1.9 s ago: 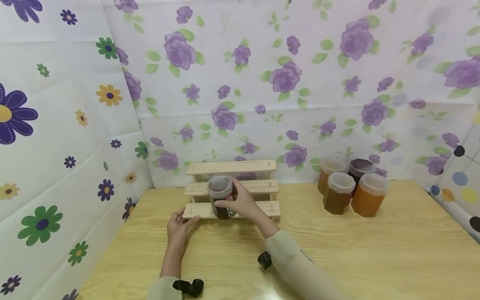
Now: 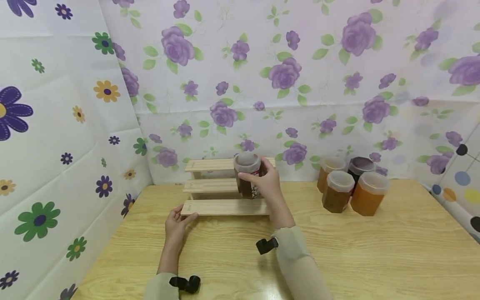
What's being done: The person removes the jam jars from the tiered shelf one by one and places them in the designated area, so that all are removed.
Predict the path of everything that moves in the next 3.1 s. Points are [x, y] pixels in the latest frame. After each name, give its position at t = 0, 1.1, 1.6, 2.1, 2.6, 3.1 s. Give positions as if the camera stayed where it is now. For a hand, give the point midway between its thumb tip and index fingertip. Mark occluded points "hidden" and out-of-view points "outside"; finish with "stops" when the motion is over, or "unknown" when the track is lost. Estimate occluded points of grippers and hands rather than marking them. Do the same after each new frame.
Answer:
dark jam jar with label: [248, 175] [310, 168] [347, 178] [365, 196] [363, 211] [357, 208]
right hand: [243, 163] [306, 154] [344, 163] [362, 182] [360, 196] [356, 195]

